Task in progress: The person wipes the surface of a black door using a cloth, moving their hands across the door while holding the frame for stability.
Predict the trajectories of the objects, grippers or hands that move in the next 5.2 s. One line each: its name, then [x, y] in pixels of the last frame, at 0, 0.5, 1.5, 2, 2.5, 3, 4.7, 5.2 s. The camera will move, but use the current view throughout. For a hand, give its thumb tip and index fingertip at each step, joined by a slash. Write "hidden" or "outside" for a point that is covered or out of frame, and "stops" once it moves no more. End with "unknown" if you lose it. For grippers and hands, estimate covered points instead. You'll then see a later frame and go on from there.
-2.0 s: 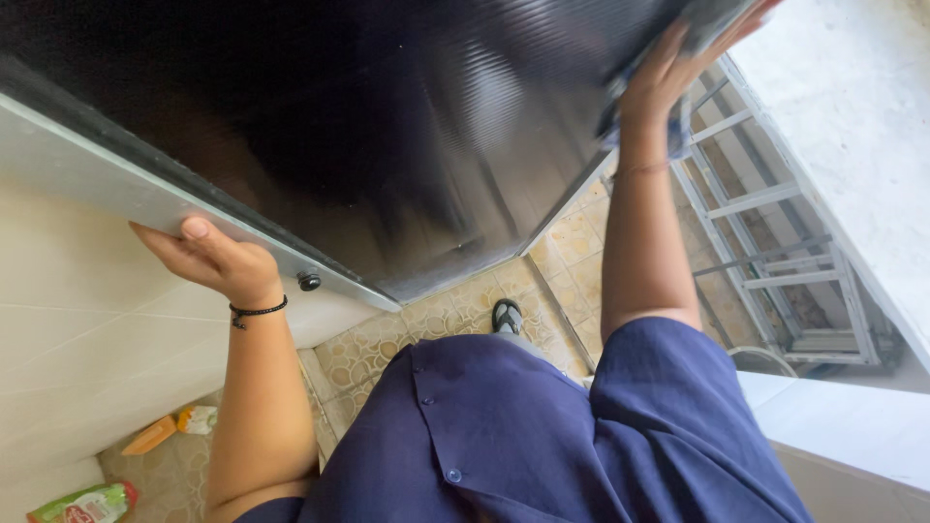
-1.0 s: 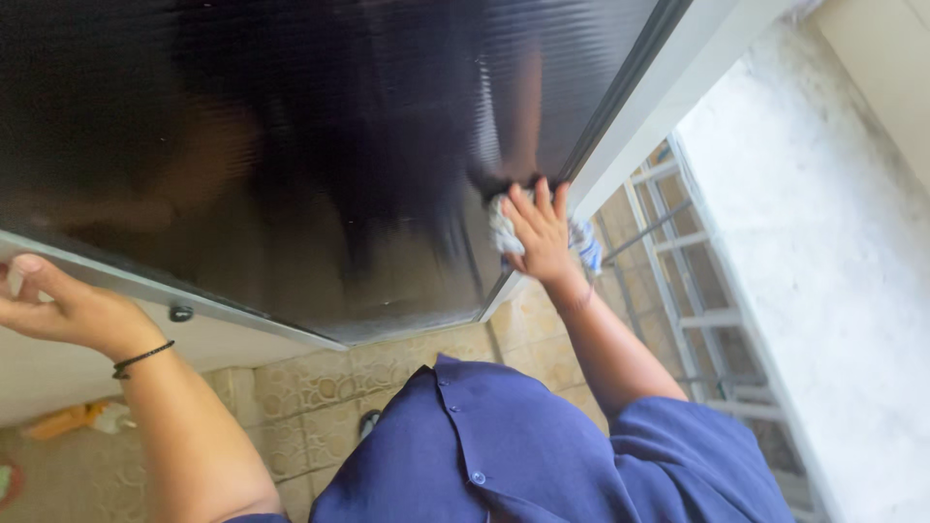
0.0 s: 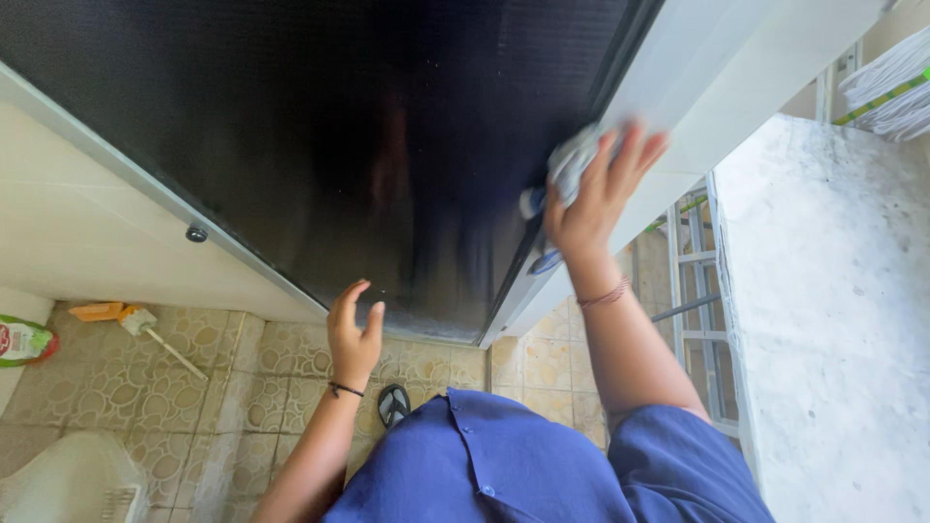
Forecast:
blue and white striped cloth: [570, 177] [469, 328] [491, 138] [512, 205] [507, 160] [503, 173] [305, 113] [329, 93]
left hand: [380, 303]/[365, 284] [478, 348]/[462, 284] [464, 90]/[498, 84] [591, 197]/[591, 137] [545, 132]/[515, 115] [546, 179]/[535, 118] [335, 95]/[253, 32] [360, 80]/[262, 6]
right hand: [555, 173]/[607, 136] [498, 360]/[460, 285] [522, 203]/[546, 175] [554, 206]/[559, 202] [547, 211]/[557, 189] [549, 208]/[561, 186] [552, 215]/[571, 179] [557, 215]/[578, 176]

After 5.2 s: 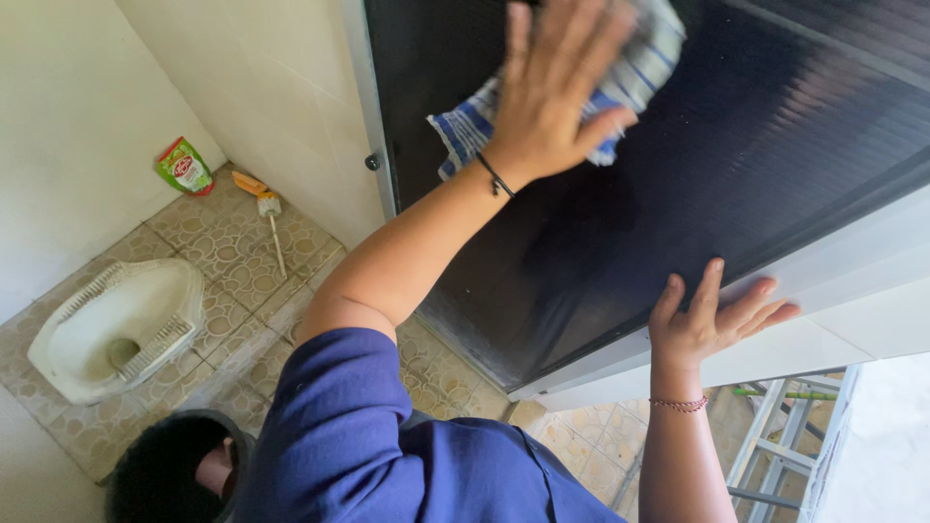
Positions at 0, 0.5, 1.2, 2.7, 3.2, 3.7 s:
blue and white striped cloth: [581, 84] [439, 84] [417, 115] outside outside [340, 14]
left hand: [609, 87]/[583, 2] [427, 25]/[394, 5] [409, 89]/[374, 55] outside unknown
right hand: [676, 281]/[717, 257] [681, 283]/[723, 260] [697, 292]/[748, 271] [545, 253]/[574, 247] [532, 261]/[551, 251] [439, 234]/[457, 211]

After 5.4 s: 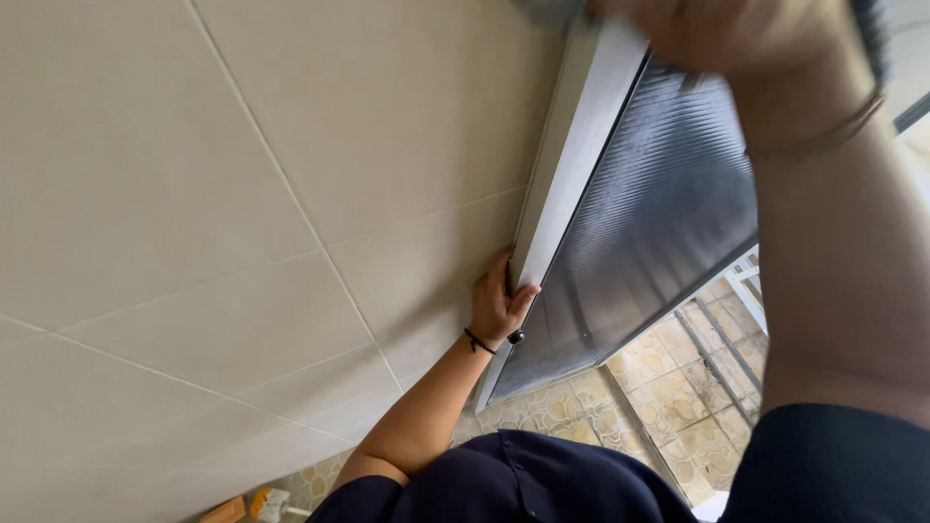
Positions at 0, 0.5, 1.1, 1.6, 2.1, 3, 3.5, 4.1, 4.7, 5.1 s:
blue and white striped cloth: [559, 12] [608, 188] [655, 129] [825, 124] outside [851, 146] [874, 119] [884, 161] [746, 249] [732, 237]
black door with aluminium frame: [647, 211] [671, 185] [679, 195] [666, 198] [657, 161] [663, 165] [642, 171] [632, 193] [624, 217] [618, 229]
left hand: [540, 284]/[515, 246] [536, 286]/[513, 246] [528, 290]/[507, 249] [533, 292]/[509, 248] [528, 297]/[499, 259] [527, 289]/[495, 260] [513, 289]/[472, 265] [511, 294]/[462, 269] [495, 300]/[449, 277] [495, 302]/[445, 277]
right hand: [615, 47]/[595, 23] [559, 216]/[536, 192] [640, 115]/[687, 56] [803, 119]/[884, 83] [912, 77]/outside [806, 140]/[877, 107] [859, 111]/outside [866, 160]/[920, 132] [733, 248]/[762, 241] [701, 239]/[731, 217]

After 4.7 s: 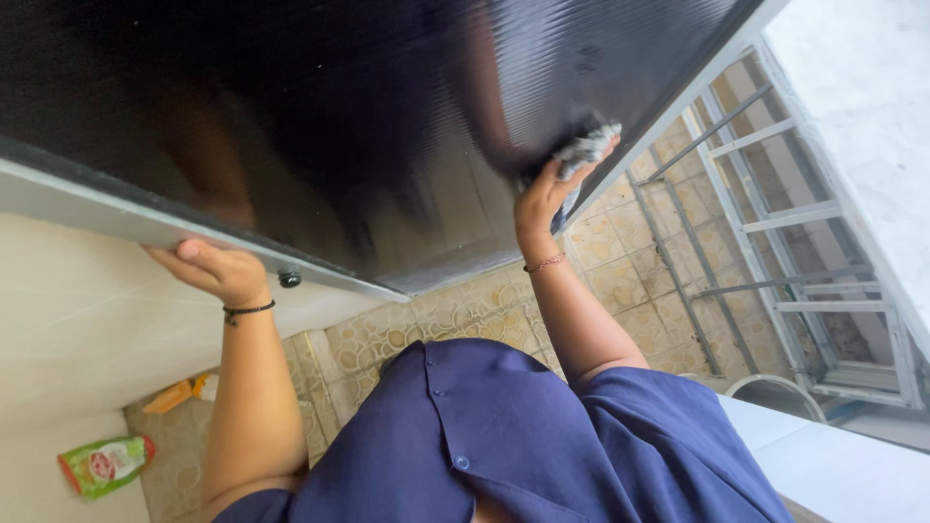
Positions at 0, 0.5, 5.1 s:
blue and white striped cloth: [578, 160] [491, 156] hidden
black door with aluminium frame: [371, 131] [345, 148] [309, 183]
left hand: [186, 248]/[134, 222] [170, 254]/[118, 223] [182, 235]/[193, 201]
right hand: [558, 160]/[602, 148] [472, 157]/[465, 131] unknown

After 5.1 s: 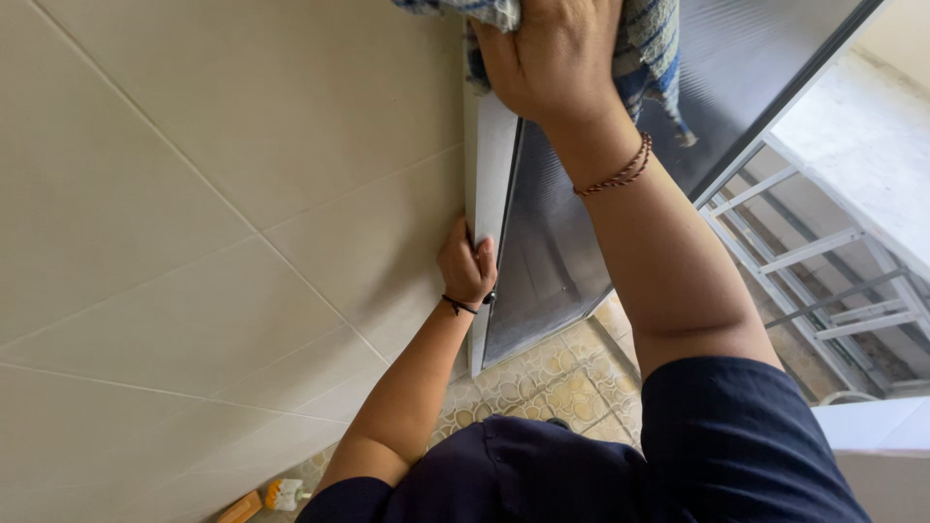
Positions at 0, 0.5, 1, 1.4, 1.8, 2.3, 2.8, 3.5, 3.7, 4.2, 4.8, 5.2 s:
blue and white striped cloth: hidden [527, 202] [587, 78] [760, 9] [721, 41] outside [729, 159] [780, 113] [785, 100] [855, 13] [881, 5] [676, 85]
black door with aluminium frame: [603, 174] [594, 171] [615, 155] [601, 123] [587, 98] [573, 93] [567, 121] [565, 113] [566, 100] [560, 98] [551, 116] [562, 102]
left hand: [487, 237]/[476, 217] [505, 249]/[489, 224] [506, 242]/[467, 215] [513, 234]/[472, 204] [498, 234]/[449, 210] [498, 228]/[449, 214] [500, 229]/[443, 213] [500, 229]/[445, 210] [501, 227]/[447, 206] [501, 228]/[442, 211] [497, 236]/[438, 221] [498, 239]/[449, 216]

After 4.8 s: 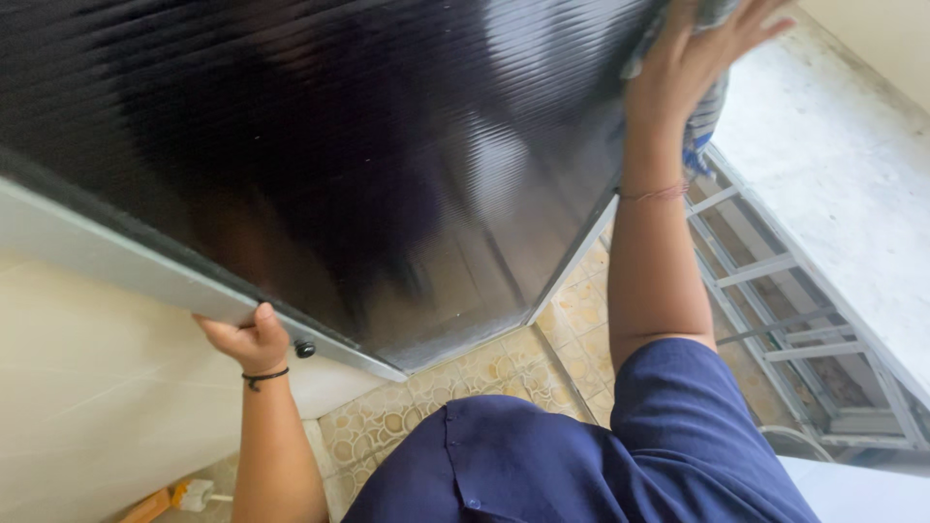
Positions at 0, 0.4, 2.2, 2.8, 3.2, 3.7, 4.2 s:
blue and white striped cloth: [695, 80] [394, 182] [735, 78] [615, 188] [445, 258] [537, 197] [440, 277]
black door with aluminium frame: [356, 167] [351, 159] [347, 152] [372, 197] [361, 208] [369, 241] [367, 254]
left hand: [265, 308]/[200, 287] [255, 315]/[213, 282] [248, 300]/[229, 271] [234, 319]/[184, 295] [239, 315]/[199, 284] [254, 307]/[229, 268] [250, 304]/[229, 270]
right hand: [671, 14]/outside [403, 149]/[371, 129] [721, 17]/outside [603, 186]/[651, 161] [389, 269]/[403, 240] [513, 183]/[563, 176] [430, 266]/[470, 256]

